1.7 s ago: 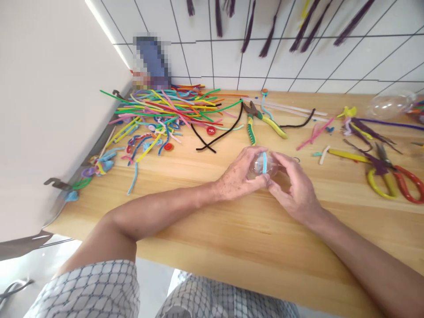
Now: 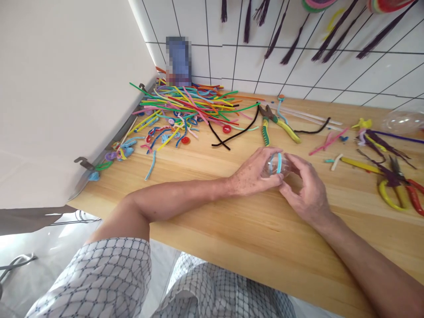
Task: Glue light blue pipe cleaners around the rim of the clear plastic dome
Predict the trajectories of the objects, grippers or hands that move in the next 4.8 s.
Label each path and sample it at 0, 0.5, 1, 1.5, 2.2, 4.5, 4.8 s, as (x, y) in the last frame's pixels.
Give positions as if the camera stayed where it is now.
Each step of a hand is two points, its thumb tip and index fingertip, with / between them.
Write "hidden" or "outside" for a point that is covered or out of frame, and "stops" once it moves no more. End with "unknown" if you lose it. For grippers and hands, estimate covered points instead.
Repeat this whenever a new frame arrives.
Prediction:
yellow hot glue gun: outside outside outside outside outside (367, 153) (351, 166)
right hand: (275, 180)/(287, 154) (277, 178)/(285, 155) (278, 178)/(285, 155) (279, 178)/(285, 155) (278, 179)/(285, 155) (325, 161)/(340, 162) (319, 171)/(326, 164)

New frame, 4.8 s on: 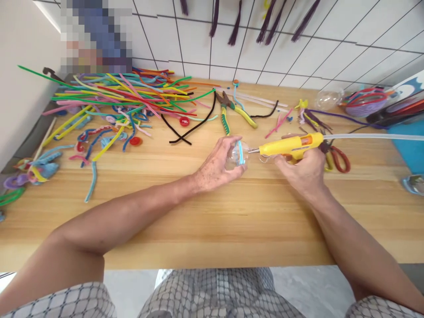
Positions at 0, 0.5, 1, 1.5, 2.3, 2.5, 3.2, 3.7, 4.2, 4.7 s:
clear plastic dome with light blue trim: (239, 154) (239, 153) (239, 153) (239, 152) (239, 153) (239, 152) (239, 147) (230, 140) (225, 132) (230, 134)
yellow hot glue gun: (291, 145) (286, 150) (285, 151) (285, 149) (286, 150) (285, 150) (312, 109) (288, 116) (288, 118) (276, 129)
left hand: (244, 168)/(243, 139) (244, 167)/(243, 139) (245, 167)/(243, 139) (245, 167)/(243, 140) (245, 167)/(244, 139) (245, 166)/(243, 139) (245, 159)/(242, 133) (237, 150)/(235, 126) (229, 143)/(227, 119) (234, 145)/(231, 120)
right hand: (272, 152)/(277, 144) (270, 157)/(273, 146) (272, 158)/(272, 146) (273, 158)/(273, 147) (273, 159)/(273, 146) (273, 158)/(273, 146) (280, 126)/(286, 130) (267, 126)/(273, 131) (267, 129)/(271, 133) (262, 139)/(264, 134)

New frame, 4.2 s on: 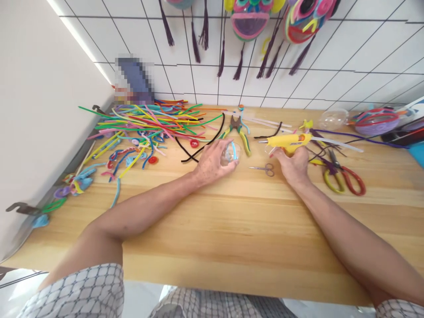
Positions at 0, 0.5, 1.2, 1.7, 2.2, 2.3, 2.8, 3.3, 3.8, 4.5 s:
yellow hot glue gun: (290, 141) (278, 152) (279, 151) (282, 142) (278, 150) stops
right hand: (271, 149)/(275, 153) (266, 159)/(268, 155) (267, 160)/(270, 160) (268, 153)/(269, 148) (263, 157)/(266, 156) (263, 157)/(266, 156) (263, 157)/(266, 152) stops

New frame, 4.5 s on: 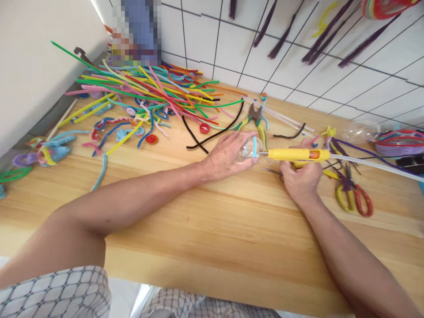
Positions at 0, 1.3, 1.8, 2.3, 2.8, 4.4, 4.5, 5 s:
right hand: (282, 160)/(285, 154) (282, 159)/(283, 157) (282, 159)/(282, 157) (282, 160)/(283, 158) (282, 160)/(282, 156) (282, 161)/(283, 158) (282, 161)/(283, 158) (281, 160)/(285, 164)

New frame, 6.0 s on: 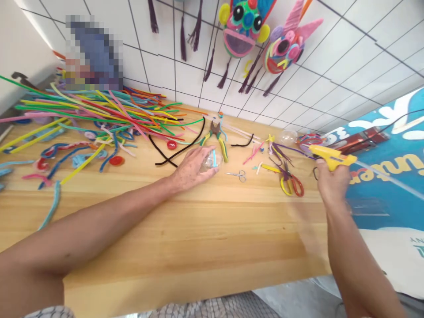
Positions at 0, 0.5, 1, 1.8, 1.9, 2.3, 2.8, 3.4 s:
yellow hot glue gun: (333, 156) (316, 169) stops
right hand: (318, 160)/(322, 162) (309, 169)/(320, 175) (309, 178)/(324, 182) (276, 163)/(278, 167) (276, 164)/(278, 166) (310, 154)/(310, 157) unknown

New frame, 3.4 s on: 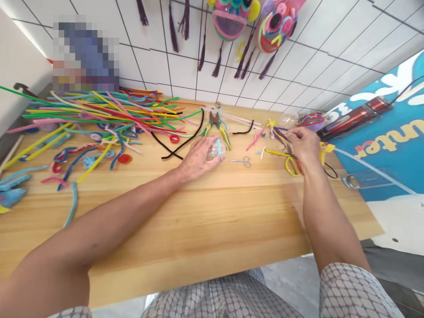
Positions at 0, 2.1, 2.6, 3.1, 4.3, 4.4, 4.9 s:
clear plastic dome with light blue trim: (217, 149) (217, 136) (198, 123) (224, 154) (228, 159) (228, 161) (229, 157)
long curved black pipe cleaner: (190, 140) (190, 140) (190, 140) (190, 140) (190, 140) (190, 140) (193, 151)
left hand: (222, 157)/(221, 139) (223, 133)/(219, 119) (201, 118)/(194, 114) (229, 163)/(230, 143) (232, 168)/(232, 147) (232, 167)/(231, 148) (235, 165)/(232, 144)
right hand: (287, 135)/(286, 136) (207, 172)/(201, 176) unknown

